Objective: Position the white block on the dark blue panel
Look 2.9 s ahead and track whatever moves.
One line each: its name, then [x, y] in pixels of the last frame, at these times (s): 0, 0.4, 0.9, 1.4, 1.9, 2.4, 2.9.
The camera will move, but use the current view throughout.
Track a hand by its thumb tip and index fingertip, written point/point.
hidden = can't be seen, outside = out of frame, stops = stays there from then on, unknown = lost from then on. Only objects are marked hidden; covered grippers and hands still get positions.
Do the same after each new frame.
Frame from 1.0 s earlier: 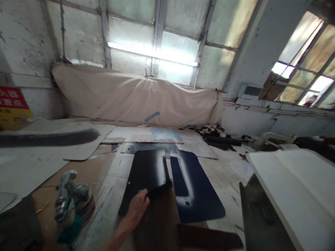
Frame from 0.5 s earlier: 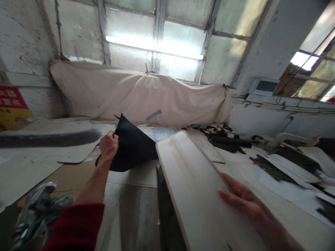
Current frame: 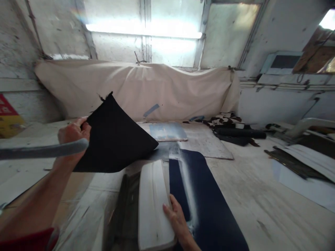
white block with dark flap: [170, 201] [168, 188] [173, 188] [174, 189] [171, 190] [171, 190] [176, 190]
black flexible panel: [111, 139] [116, 142] [118, 146] [123, 148] [123, 150] [114, 160] [133, 177]
left hand: [87, 123]/[87, 118] [93, 126]/[92, 121] [97, 131]/[95, 126] [103, 134]/[103, 128] [100, 139]/[102, 134] [90, 150]/[93, 145] [111, 207]/[121, 195]

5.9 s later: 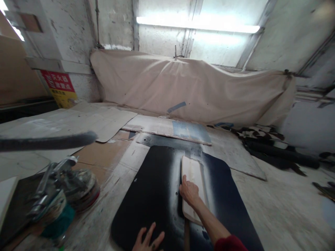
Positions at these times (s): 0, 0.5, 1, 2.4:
right hand: [184, 184]/[185, 176] [183, 184]/[184, 179] [197, 192]/[191, 183] [196, 200]/[190, 191]

